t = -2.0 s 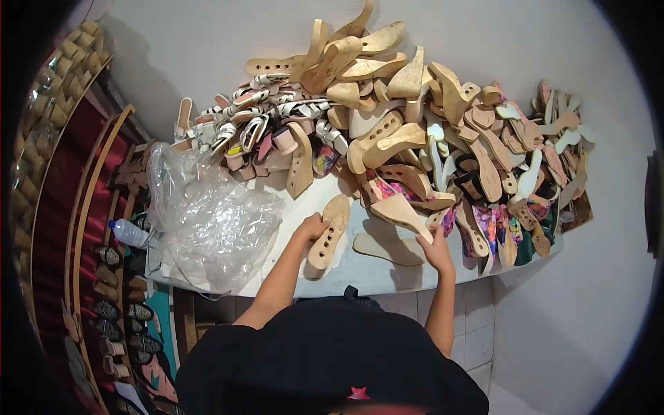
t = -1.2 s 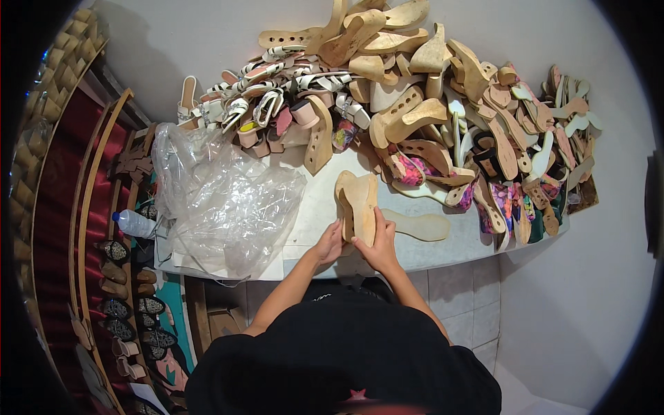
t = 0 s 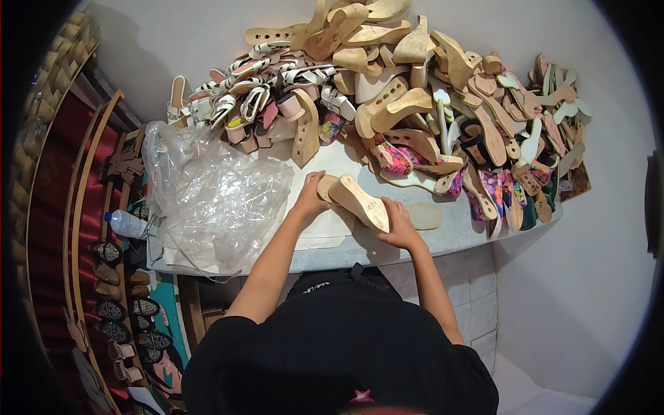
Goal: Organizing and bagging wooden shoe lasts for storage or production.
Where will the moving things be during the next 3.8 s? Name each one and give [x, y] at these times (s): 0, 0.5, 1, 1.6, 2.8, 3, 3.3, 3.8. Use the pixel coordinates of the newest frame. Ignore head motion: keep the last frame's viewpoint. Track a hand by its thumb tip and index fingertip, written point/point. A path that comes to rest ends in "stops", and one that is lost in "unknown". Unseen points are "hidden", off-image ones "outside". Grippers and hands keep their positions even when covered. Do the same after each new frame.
wooden wedge sole with holes: [332, 193] [333, 199] [348, 195] [355, 194] [318, 229] [290, 244] [273, 252] hidden
pale wooden wedge sole: [360, 203] [356, 196] [372, 202] [377, 190] [349, 234] [315, 241] [294, 244] [260, 201]
left hand: [329, 209]/[325, 173] [336, 213]/[325, 181] [350, 207]/[336, 192] [373, 204]/[343, 181] [258, 246]/[223, 224] [245, 245]/[212, 232] [258, 230]/[230, 211] [245, 237]/[242, 220]
right hand: [381, 235]/[384, 198] [378, 224]/[380, 188] [387, 230]/[388, 201] [383, 209]/[377, 197] [346, 217]/[336, 228] [306, 227]/[302, 241] [269, 217]/[264, 238] [266, 172]/[244, 185]

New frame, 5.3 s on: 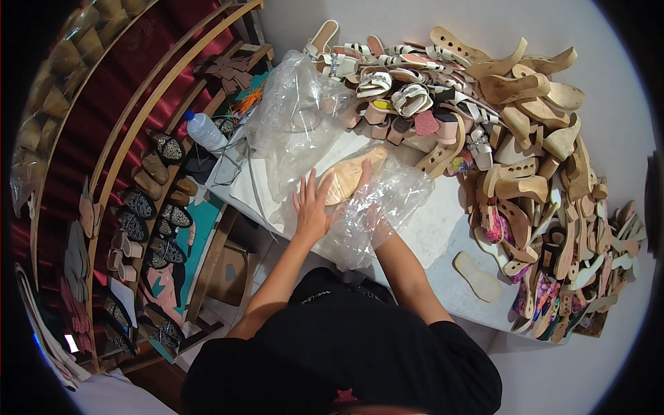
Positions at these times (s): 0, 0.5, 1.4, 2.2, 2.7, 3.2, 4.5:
pale wooden wedge sole: [351, 174] [339, 169] [339, 162] [337, 170] stops
wooden sole with holes: [509, 173] [509, 173] [509, 173] [509, 173] [509, 173] [507, 169] [461, 226]
wooden heeled sole: [522, 188] [522, 188] [522, 188] [522, 188] [522, 188] [522, 187] [498, 234]
left hand: [338, 208]/[331, 177] [320, 207]/[337, 183] [337, 197]/[348, 179] [393, 187]/[397, 172] [478, 191]/[471, 178] [478, 181]/[475, 174] [433, 195]/[437, 197]
right hand: [367, 164]/[343, 166] [350, 165]/[346, 165] [378, 212]/[379, 201] [471, 244]/[469, 240] [513, 223]/[519, 215] [513, 196]/[520, 176] [494, 235]/[498, 213]

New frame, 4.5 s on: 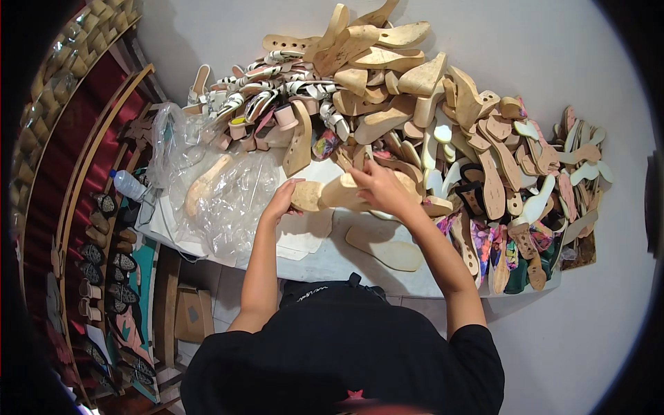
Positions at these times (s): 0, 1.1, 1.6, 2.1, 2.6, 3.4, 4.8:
wooden sole with holes: [322, 198] [317, 214] [310, 213] [309, 209] [286, 191] [232, 216] hidden
wooden heeled sole: [363, 192] [352, 227] [349, 226] [339, 234] [321, 231] [259, 239] hidden
left hand: [293, 180]/[305, 182] [318, 211]/[309, 218] [335, 217]/[336, 224] [316, 209]/[340, 214] [307, 207]/[309, 212] [211, 217]/[209, 210] [227, 238]/[223, 233]
right hand: [362, 194]/[352, 170] [339, 210]/[345, 207] [336, 211]/[338, 212] [325, 212]/[321, 224] [313, 206]/[304, 207] [250, 212]/[249, 210] unknown

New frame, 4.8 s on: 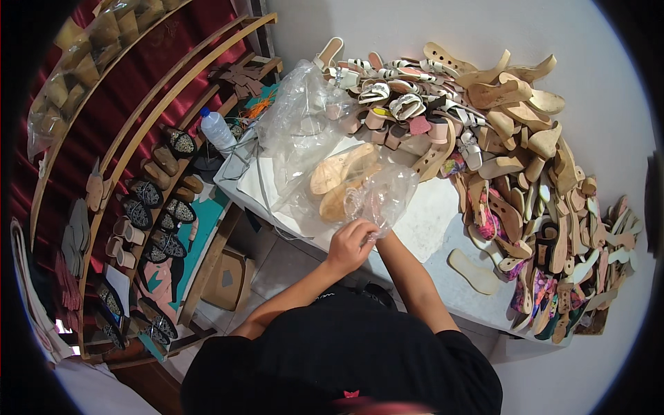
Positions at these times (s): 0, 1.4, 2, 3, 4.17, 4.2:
left hand: [371, 233]/[370, 227] [340, 181]/[338, 166] [335, 180]/[339, 167] [333, 180]/[338, 163] [335, 170]/[339, 153] [339, 166]/[343, 148]

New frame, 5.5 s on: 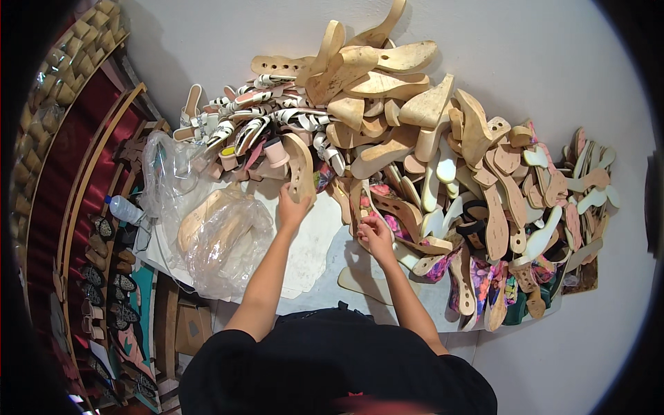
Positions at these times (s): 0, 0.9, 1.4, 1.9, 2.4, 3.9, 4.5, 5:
wooden wedge sole with holes: [300, 170] [331, 223] [329, 228] [318, 224] [324, 247] [303, 228] [307, 232] [292, 245]
stained wooden wedge sole: [341, 73] [333, 79] [339, 78] [340, 81] [315, 201] [343, 255] [339, 255] [326, 265]
left hand: [310, 198]/[291, 185] [328, 218]/[330, 218] [325, 217]/[325, 215] [299, 207]/[317, 203] [290, 220]/[310, 209] [286, 209]/[295, 206] [301, 223]/[307, 220] [302, 238]/[298, 235]
right hand: [363, 225]/[363, 220] [349, 71]/[342, 45] [363, 73]/[354, 52] [380, 99]/[390, 74] [340, 225]/[352, 207] [346, 278]/[342, 229] [339, 273]/[339, 228] [318, 271]/[322, 236]

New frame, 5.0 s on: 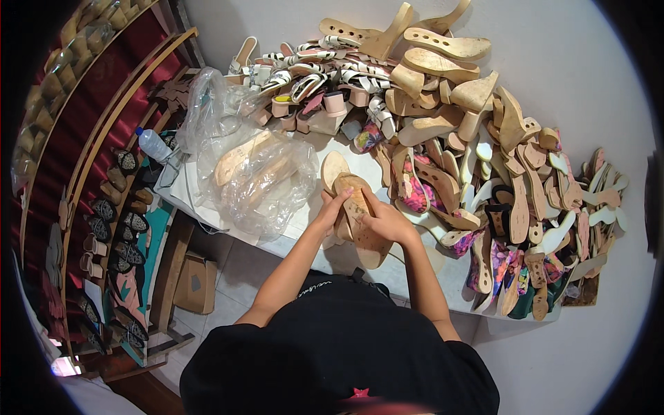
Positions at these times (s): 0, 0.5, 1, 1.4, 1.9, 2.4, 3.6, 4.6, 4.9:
clear plastic bag: [266, 185] [266, 185] [266, 185] [266, 185] [264, 178] [267, 175] [270, 184] [281, 186] [283, 182]
wooden wedge sole with holes: [336, 192] [327, 193] [329, 189] [308, 211] [292, 214] hidden hidden hidden hidden
stained wooden wedge sole: [362, 220] [344, 217] [344, 221] [331, 224] [308, 223] [297, 208] [288, 199] [286, 199] [289, 190]
left hand: [348, 186]/[338, 188] [330, 187]/[334, 189] [329, 188]/[339, 193] [292, 213]/[278, 175] [252, 184]/[249, 177] [271, 203]/[265, 191] [256, 224]/[251, 219] [238, 177]/[232, 157] [244, 168]/[240, 150]
right hand: [361, 218]/[368, 187] [337, 209]/[354, 184] [353, 199]/[337, 201] [333, 197]/[313, 206] [308, 190]/[289, 202] [304, 177]/[281, 189] [294, 183]/[309, 192] [293, 183]/[281, 186] [291, 180]/[299, 181]

